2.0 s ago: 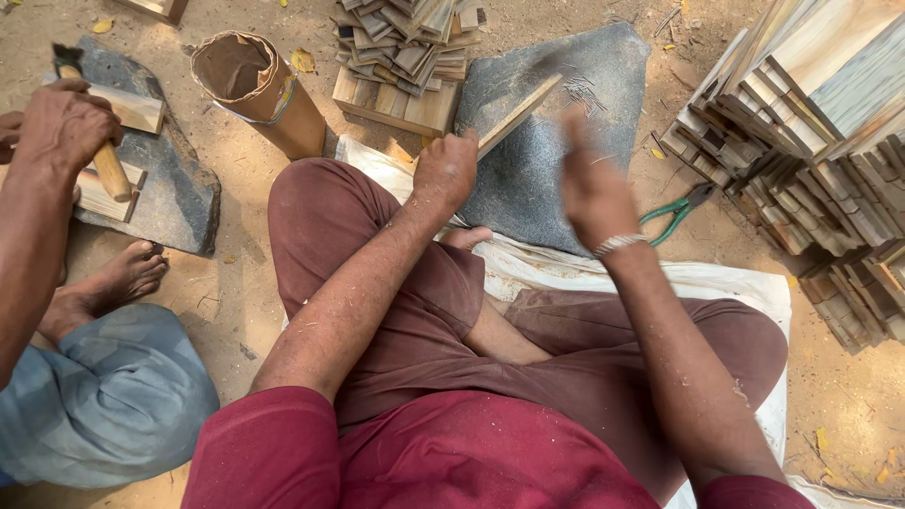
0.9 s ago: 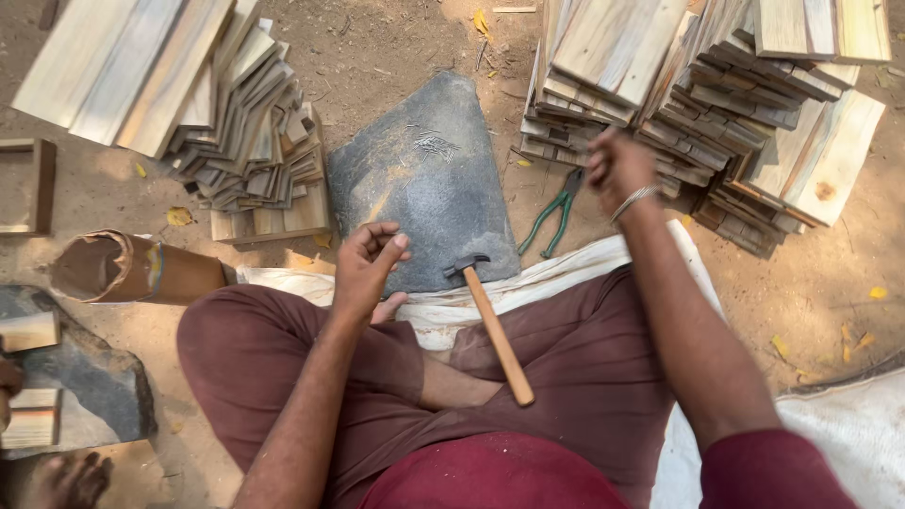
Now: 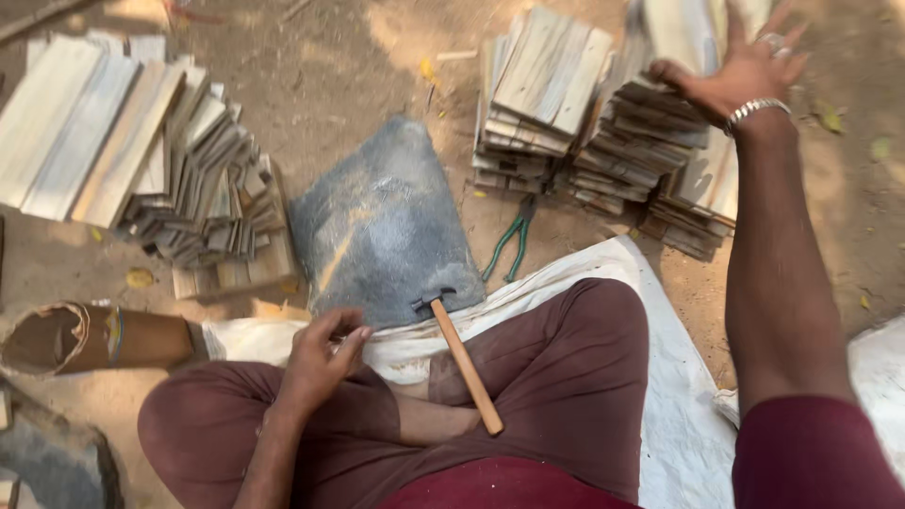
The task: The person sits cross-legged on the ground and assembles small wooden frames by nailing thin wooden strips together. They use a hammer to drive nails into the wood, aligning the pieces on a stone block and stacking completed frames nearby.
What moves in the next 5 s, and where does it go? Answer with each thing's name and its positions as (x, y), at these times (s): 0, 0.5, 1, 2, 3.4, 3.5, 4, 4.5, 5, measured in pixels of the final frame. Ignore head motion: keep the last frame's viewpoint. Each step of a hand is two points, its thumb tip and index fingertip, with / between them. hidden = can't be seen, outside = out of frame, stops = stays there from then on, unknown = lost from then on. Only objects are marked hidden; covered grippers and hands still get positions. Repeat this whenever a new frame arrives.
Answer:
claw hammer with wooden handle: (464, 361) (464, 361) (464, 361) (464, 361) (464, 361) (464, 361) (464, 361) (464, 361) (473, 383)
wide pale wooden plank: (41, 120) (41, 120) (41, 120) (307, 231) (358, 245) stops
grey wooden plank: (83, 136) (83, 136) (83, 136) (346, 255) (359, 273) stops
narrow orange-streaked wooden plank: (130, 144) (130, 144) (130, 144) (370, 276) (383, 294) (384, 295) (383, 296) (377, 295) (372, 298)
left hand: (364, 331)/(356, 312) (309, 323)/(294, 303) (46, 177)/outside (340, 302)/(260, 265) (353, 316)/(306, 283) (346, 316)/(311, 288) (335, 315)/(330, 315) (333, 290)/(321, 284) (355, 212)/(350, 204)
right hand: (649, 76)/(724, 3) (629, 46)/(708, 12) (168, 138)/(169, 100) (366, 244)/(381, 208) (420, 295)/(431, 259) (423, 294)/(431, 260) (431, 285)/(431, 276) (422, 286)/(434, 266) (429, 378)/(436, 335)

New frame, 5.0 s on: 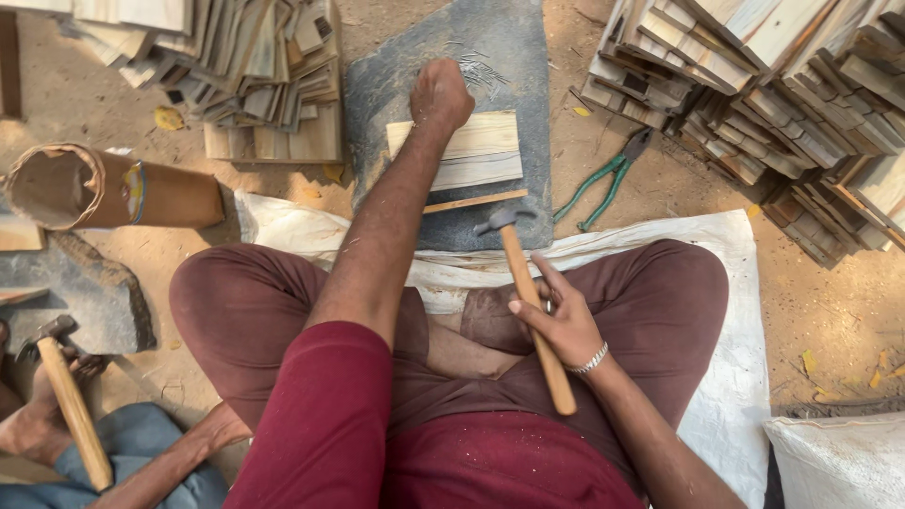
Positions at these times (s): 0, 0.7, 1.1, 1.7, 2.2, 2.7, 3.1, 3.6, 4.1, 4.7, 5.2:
claw hammer with wooden handle: (534, 311) (559, 265) (545, 261) (517, 247) (539, 240) (537, 246) (561, 237) (521, 220) (534, 232) (534, 227) (537, 192)
narrow orange-streaked wooden plank: (467, 202) (473, 199) (467, 194) (460, 193) (464, 193) (465, 188) (467, 168) (464, 170) (476, 206) stops
left hand: (457, 88)/(454, 76) (461, 190)/(460, 189) (464, 189)/(464, 192) (466, 190)/(466, 192) (464, 187)/(464, 191) (456, 199)/(457, 184) (446, 179)/(453, 172) (443, 181)/(454, 171) (454, 221)/(456, 196) (455, 217)/(455, 190) (436, 202)/(413, 175)
right hand: (515, 308)/(528, 262) (533, 270)/(539, 249) (522, 260)/(526, 246) (505, 258)/(520, 247) (514, 248)/(526, 243) (519, 251)/(538, 252) (520, 249)/(530, 224) (504, 234)/(524, 236) (513, 240)/(541, 198) (510, 225)/(528, 210) (510, 200)/(532, 178)

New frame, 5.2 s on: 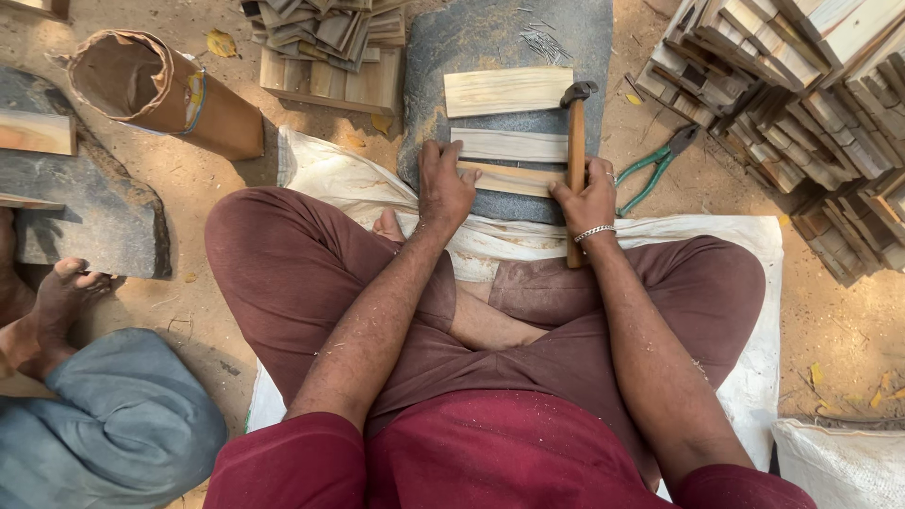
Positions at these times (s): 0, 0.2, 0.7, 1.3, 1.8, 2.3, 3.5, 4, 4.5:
claw hammer with wooden handle: (575, 175) (574, 173) (575, 171) (601, 119) (608, 172) (578, 189) (608, 229) (578, 212) (572, 204)
narrow orange-streaked wooden plank: (511, 180) (511, 175) (512, 174) (516, 178) (510, 188) (516, 138) (521, 177) hidden hidden
left hand: (476, 172)/(457, 142) (478, 169)/(457, 142) (478, 169)/(459, 141) (498, 180)/(498, 162) (499, 207)/(503, 150) (475, 134)/(482, 129) (493, 197)/(497, 152) (466, 167)/(475, 157) (477, 115)/(478, 67)
right hand: (551, 178)/(576, 159) (552, 181)/(575, 158) (553, 179)/(572, 158) (604, 121)/(608, 115) (587, 181)/(592, 175) (567, 205)/(591, 151) (589, 231)/(629, 186) (569, 226)/(596, 177) (560, 226)/(586, 173)

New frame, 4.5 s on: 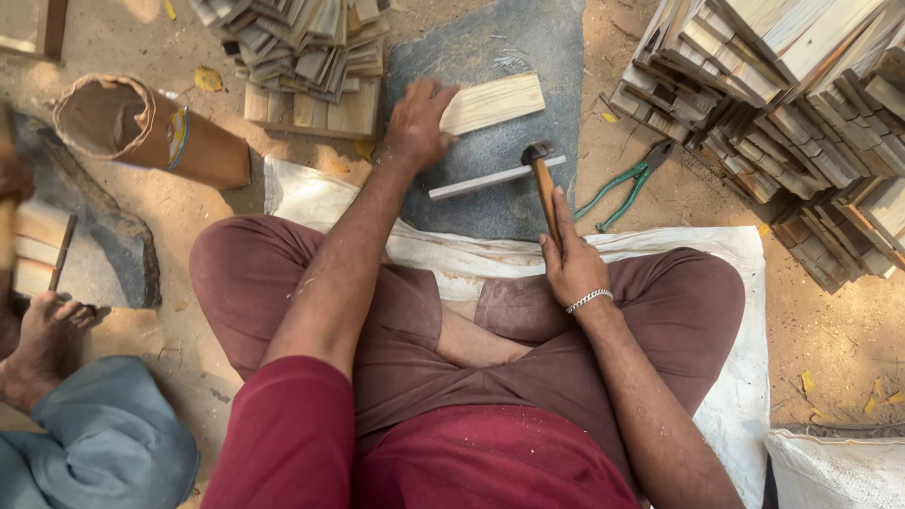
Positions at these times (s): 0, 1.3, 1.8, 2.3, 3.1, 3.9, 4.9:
claw hammer with wooden handle: (552, 219) (553, 213) (552, 219) (550, 220) (557, 227) (560, 222) (571, 189)
wide pale wooden plank: (484, 105) (478, 136) stops
grey wooden plank: (496, 177) (496, 177) (515, 173) (514, 171) (512, 171) (510, 163) (506, 174)
left hand: (457, 136)/(456, 91) (485, 142)/(485, 142) (501, 169)/(499, 170) (500, 169)/(497, 172) (498, 170)/(499, 170) (498, 170)/(494, 170) (498, 183)/(491, 161)
right hand: (541, 240)/(563, 188) (544, 239)/(568, 187) (540, 240)/(562, 190) (539, 240)/(561, 191) (549, 248)/(571, 197) (550, 251)/(566, 197) (565, 222)/(571, 162)

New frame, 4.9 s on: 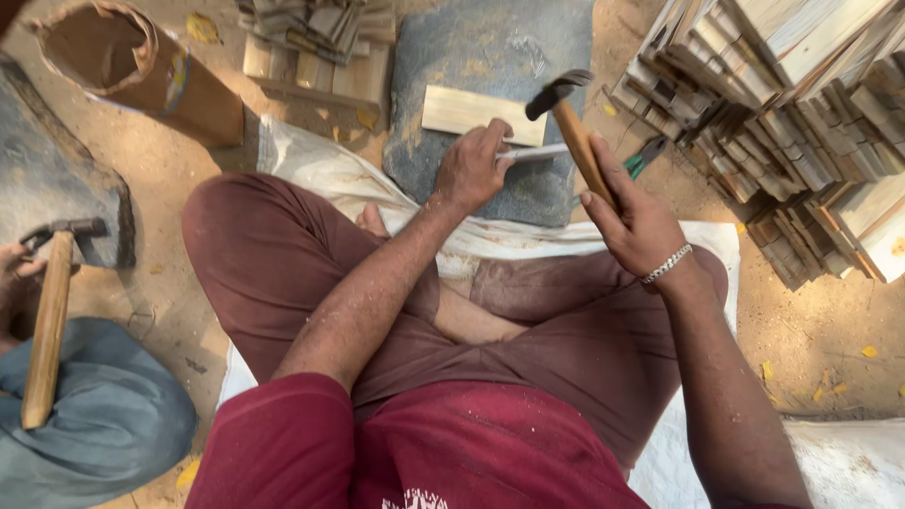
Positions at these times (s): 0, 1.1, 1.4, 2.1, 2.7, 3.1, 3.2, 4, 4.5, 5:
claw hammer with wooden handle: (591, 170) (581, 188) (561, 156) (561, 165) (639, 64) (617, 46) (585, 108) (647, 187) (607, 230) (715, 292)
wide pale wooden plank: (484, 115) (484, 115) (492, 123) (501, 134) (499, 128) (499, 128) (499, 128) (525, 152) (522, 167) (653, 124)
grey wooden plank: (518, 153) (508, 166) (496, 168) (499, 175) (508, 173) (506, 174) (504, 175) (518, 166) (516, 176) (650, 149)
narrow orange-streaked wooden plank: hidden (507, 193) (495, 195) (497, 201) (509, 198) (508, 202) (504, 202) (514, 174) (573, 171) (645, 167)
left hand: (509, 162)/(505, 137) (489, 179)/(484, 141) (463, 160)/(449, 124) (464, 164)/(445, 140) (494, 205)/(496, 150) (491, 210)/(494, 155) (491, 211)/(493, 155) (452, 154)/(467, 149) (451, 165)/(469, 157) (649, 140)/(652, 122)
right hand: (582, 204)/(594, 142) (556, 193)/(570, 190) (538, 171)/(556, 148) (540, 183)/(561, 159) (606, 72)/(620, 63) (591, 82)/(601, 69) (581, 134)/(580, 118) (618, 185)/(626, 183) (585, 236)/(607, 240) (682, 275)/(666, 271)

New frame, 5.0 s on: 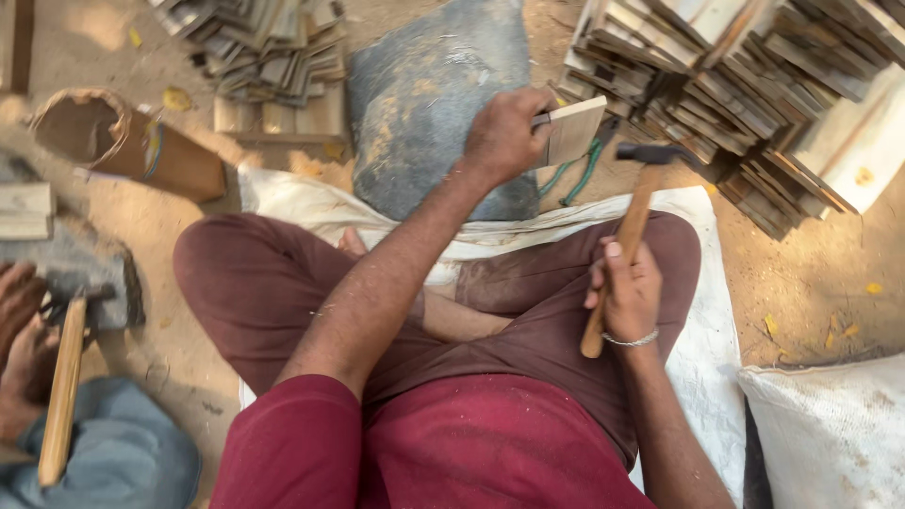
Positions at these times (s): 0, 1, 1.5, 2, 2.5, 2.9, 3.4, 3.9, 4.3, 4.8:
claw hammer with wooden handle: (626, 247) (742, 218) (646, 240) (742, 225) (608, 268) (600, 268) (556, 255) (511, 256) stops
wide pale wooden plank: (559, 115) (596, 143) (589, 145) (513, 172) (523, 81) outside stops
grey wooden plank: (566, 137) (598, 161) (580, 147) (560, 133) (541, 119) outside stops
narrow orange-streaked wooden plank: (564, 154) hidden hidden hidden (556, 143) outside stops
set of three pale planks: hidden hidden hidden hidden outside outside outside outside outside (449, 160)
left hand: (556, 129)/(555, 113) (591, 151)/(594, 145) (584, 152)/(584, 147) (468, 177)/(463, 174) (498, 156)/(490, 142) (618, 35)/(599, 36) outside outside outside (459, 203)/(402, 149)
right hand: (613, 243)/(602, 244) (710, 236)/(692, 235) (626, 240)/(622, 254) (685, 253)/(681, 238) (587, 269)/(584, 269) (579, 262)/(575, 260) (536, 229)/(550, 186) outside outside (495, 160)/(500, 136)

